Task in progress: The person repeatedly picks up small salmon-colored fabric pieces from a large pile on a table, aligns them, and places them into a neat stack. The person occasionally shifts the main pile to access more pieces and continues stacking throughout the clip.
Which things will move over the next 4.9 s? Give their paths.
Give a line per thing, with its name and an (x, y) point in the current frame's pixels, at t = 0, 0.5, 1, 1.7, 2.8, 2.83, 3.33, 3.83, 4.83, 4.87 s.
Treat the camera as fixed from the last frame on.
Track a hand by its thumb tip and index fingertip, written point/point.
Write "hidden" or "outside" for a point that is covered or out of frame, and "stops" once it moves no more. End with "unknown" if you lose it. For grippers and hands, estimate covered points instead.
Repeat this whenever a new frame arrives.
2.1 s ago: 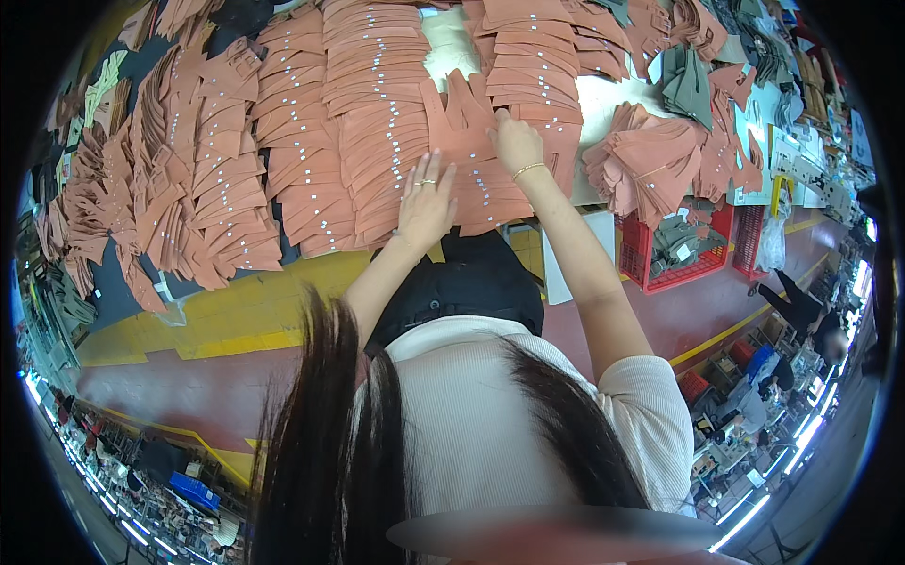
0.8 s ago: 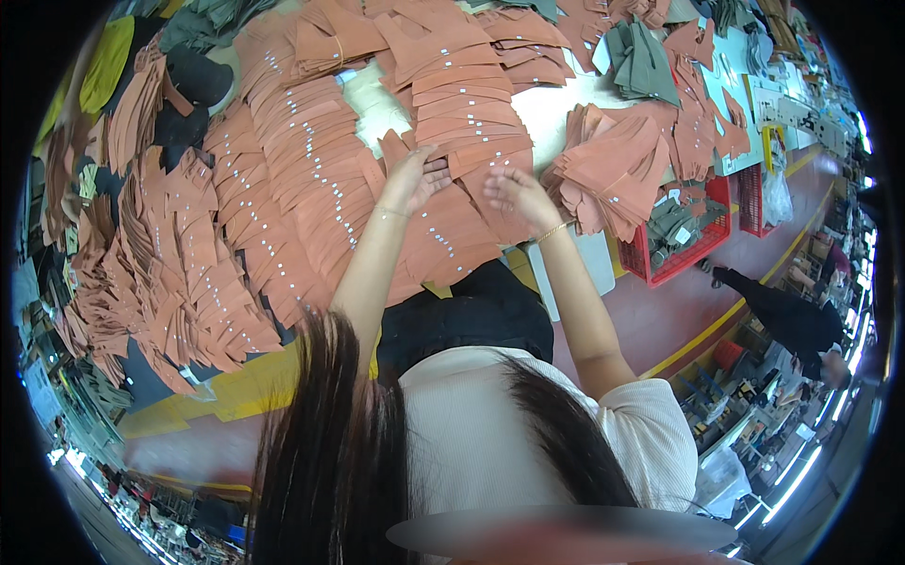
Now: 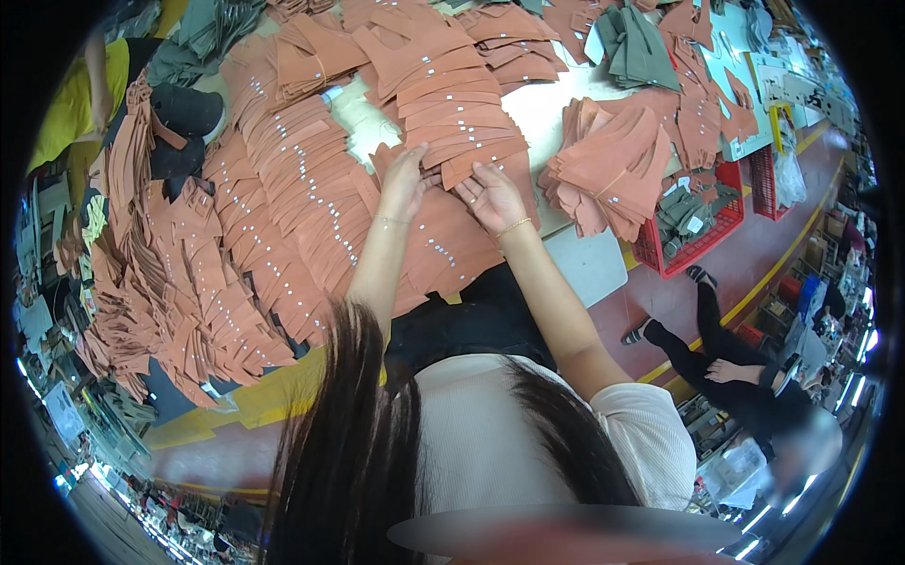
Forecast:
fanned stack of salmon fabric pieces: (451, 107) (448, 94) (451, 72) (446, 62) (455, 63) (456, 62) (454, 60) (446, 81) (458, 80) (458, 81)
left hand: (424, 142)/(433, 143) (438, 151)/(443, 158) (458, 133)/(455, 143) (449, 112)/(456, 114) (460, 85)/(462, 96) (459, 84)/(461, 96) (455, 84)/(455, 92) (410, 67)/(419, 67) (419, 60)/(421, 59) (420, 59)/(422, 58)
right hand: (478, 164)/(474, 160) (469, 161)/(470, 155) (510, 117)/(490, 120) (500, 105)/(487, 106) (505, 103)/(491, 103) (505, 103)/(491, 103) (503, 105)/(486, 104) (501, 113)/(481, 109) (503, 113)/(489, 107) (506, 112)/(492, 106)

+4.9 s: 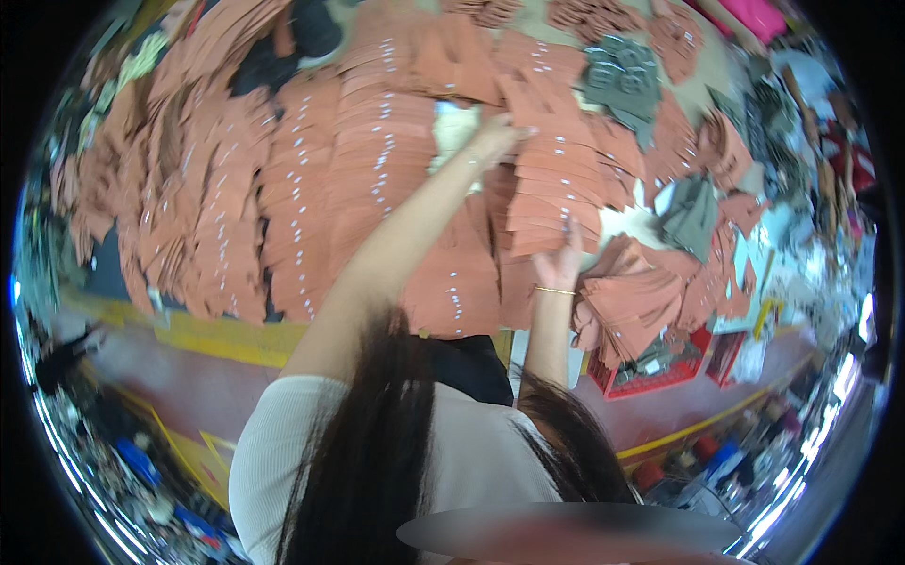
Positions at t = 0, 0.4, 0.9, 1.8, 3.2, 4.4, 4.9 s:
fanned stack of salmon fabric pieces: (554, 169) (572, 174) (518, 185) (483, 247) (459, 187) (451, 190) (450, 191)
left hand: (538, 131)/(536, 128) (559, 148)/(555, 137) (492, 156)/(489, 146) (438, 187)/(442, 177) (441, 134)/(441, 121) (427, 156)/(415, 141) (427, 161)/(413, 158)
right hand: (575, 218)/(564, 204) (594, 249)/(577, 230) (551, 267)/(538, 247) (508, 292)/(500, 265) (468, 224)/(459, 210) (490, 236)/(491, 230) (484, 229)/(472, 221)

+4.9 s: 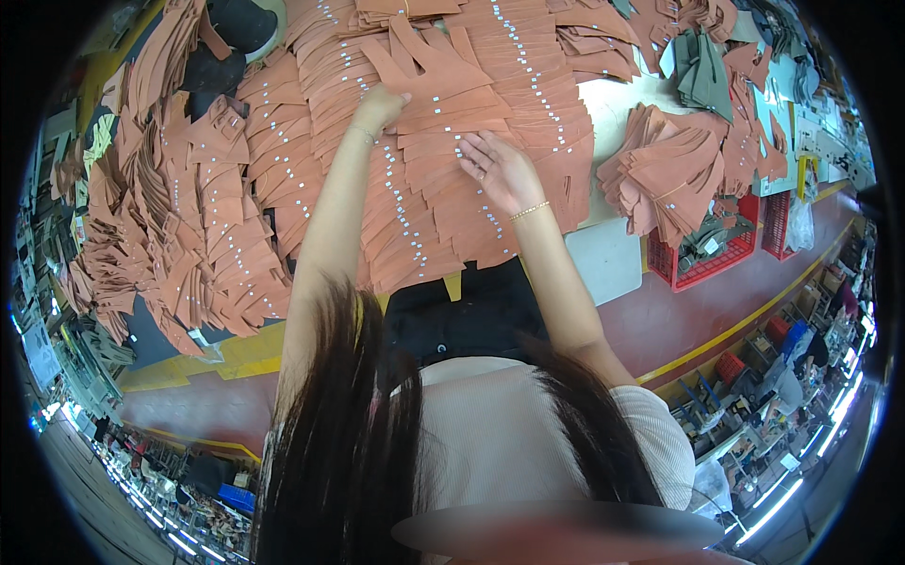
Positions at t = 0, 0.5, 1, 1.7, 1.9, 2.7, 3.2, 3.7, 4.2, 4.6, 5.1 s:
fanned stack of salmon fabric pieces: (444, 113) (440, 113) (441, 116) (440, 129) (440, 130) (443, 125) (439, 123) (442, 114) (453, 63) (461, 101) (478, 108)
left hand: (410, 94)/(396, 98) (410, 97)/(397, 99) (413, 93)/(400, 99) (416, 106)/(406, 109) (416, 106)/(407, 111) (417, 105)/(412, 105) (417, 106)/(414, 104) (410, 107)/(405, 99) (403, 67)/(399, 45) (422, 101)/(416, 91) (419, 100)/(409, 82)
right hand: (493, 136)/(478, 134) (476, 132)/(479, 137) (476, 123)/(474, 134) (482, 140)/(484, 152) (484, 137)/(488, 152) (505, 114)/(513, 105) (498, 108)/(507, 103) (495, 143)/(503, 135) (493, 155)/(496, 148) (492, 172)/(495, 163) (494, 190)/(498, 181)

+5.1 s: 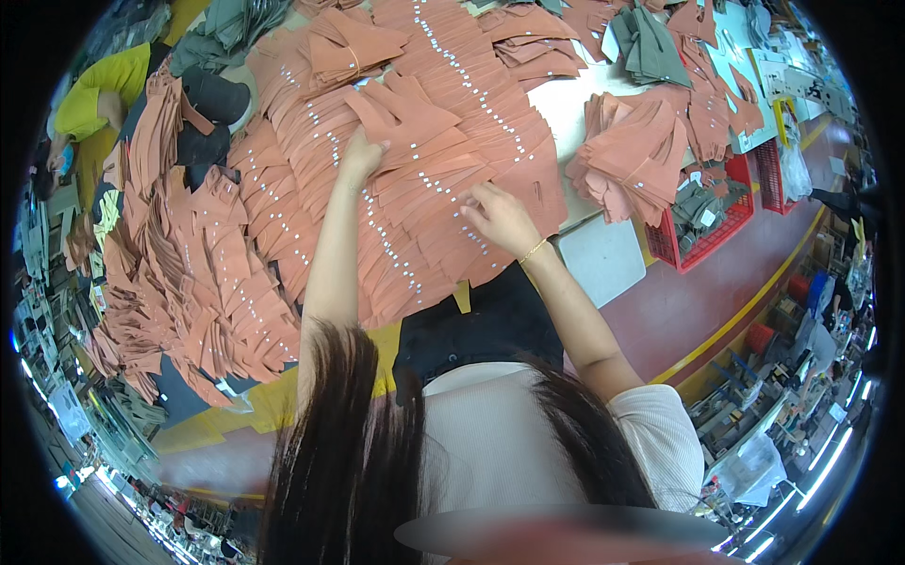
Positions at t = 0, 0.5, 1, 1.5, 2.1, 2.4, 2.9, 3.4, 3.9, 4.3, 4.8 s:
rubber-banded bundle of salmon fabric pieces: (636, 151) (636, 151) (636, 151) (636, 151) (630, 144) (636, 140) (698, 123) (487, 224) (477, 184) (479, 99) (480, 98)
bundle of slotted salmon fabric pieces: hidden hidden hidden hidden hidden hidden (643, 164) (643, 164) (643, 164) (625, 163) (622, 166)
left hand: (388, 142)/(376, 127) (369, 123)/(366, 107) (388, 147)/(383, 139) (378, 149)/(350, 135) (405, 228)/(376, 198) (405, 228)/(374, 199) (420, 223)/(379, 195) (433, 211)/(478, 203) (448, 183)/(455, 176) (475, 90)/(474, 92) (476, 144)/(430, 117)
right hand: (467, 210)/(469, 201) (479, 216)/(480, 205) (475, 219)/(475, 206) (489, 228)/(490, 214) (624, 194)/(655, 158) (647, 180)/(664, 149) (714, 150)/(723, 143) (556, 260)/(547, 231) (620, 193)/(617, 179) (641, 146)/(652, 124) (632, 155)/(638, 123)

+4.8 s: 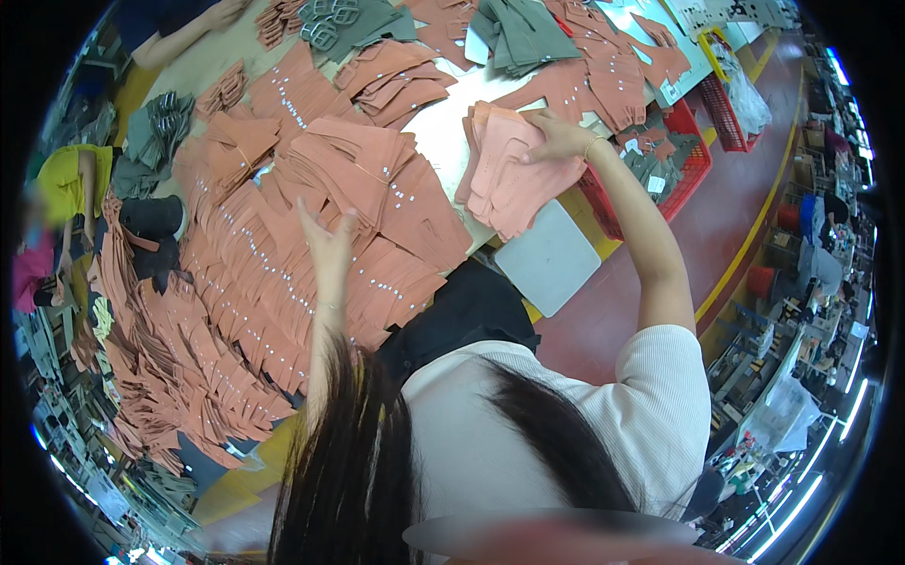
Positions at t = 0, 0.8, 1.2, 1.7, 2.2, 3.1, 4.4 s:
bundle of slotted salmon fabric pieces: (520, 169) (519, 150) (529, 148) (497, 138) (466, 125) (364, 177) (288, 222)
left hand: (350, 207)/(309, 194) (562, 194)/(554, 145) (536, 188)/(534, 142) (495, 162)/(493, 117) (463, 150)/(465, 125) (383, 222)/(330, 160) (250, 266)/(261, 230)
right hand: (526, 155)/(529, 118) (591, 168)/(571, 165) (583, 176)/(565, 167) (546, 181)/(543, 174) (484, 156)/(497, 129) (347, 216)/(360, 139) (336, 182)/(320, 158)

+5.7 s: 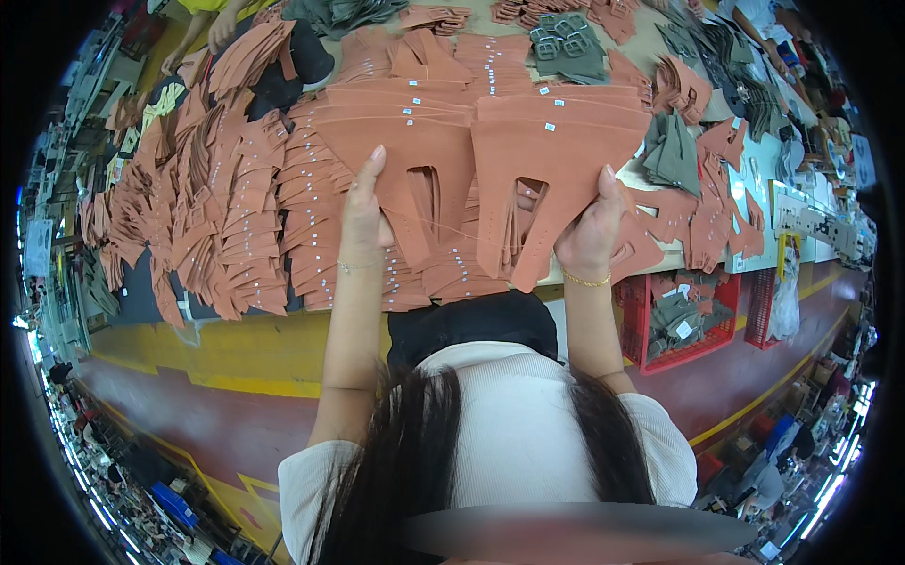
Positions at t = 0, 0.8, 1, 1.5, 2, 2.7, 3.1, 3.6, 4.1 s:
bundle of slotted salmon fabric pieces: (478, 162) (449, 225) (444, 220) (467, 219) (472, 210) (449, 295) (513, 129) stops
left hand: (378, 150)/(402, 138) (387, 224)/(420, 212) (369, 230)/(402, 208) (450, 282)/(453, 218) (467, 281)/(458, 220) (448, 291)/(422, 250) (313, 214)/(319, 199) (359, 227)/(354, 210) (438, 239)/(435, 222)
right hand: (609, 171)/(573, 142) (499, 225)/(479, 208) (494, 241)/(485, 202) (523, 221)/(498, 187) (548, 199)/(566, 152) (455, 326)/(456, 264) (539, 148)/(523, 136) (532, 157)/(526, 151) (649, 258)/(648, 265)

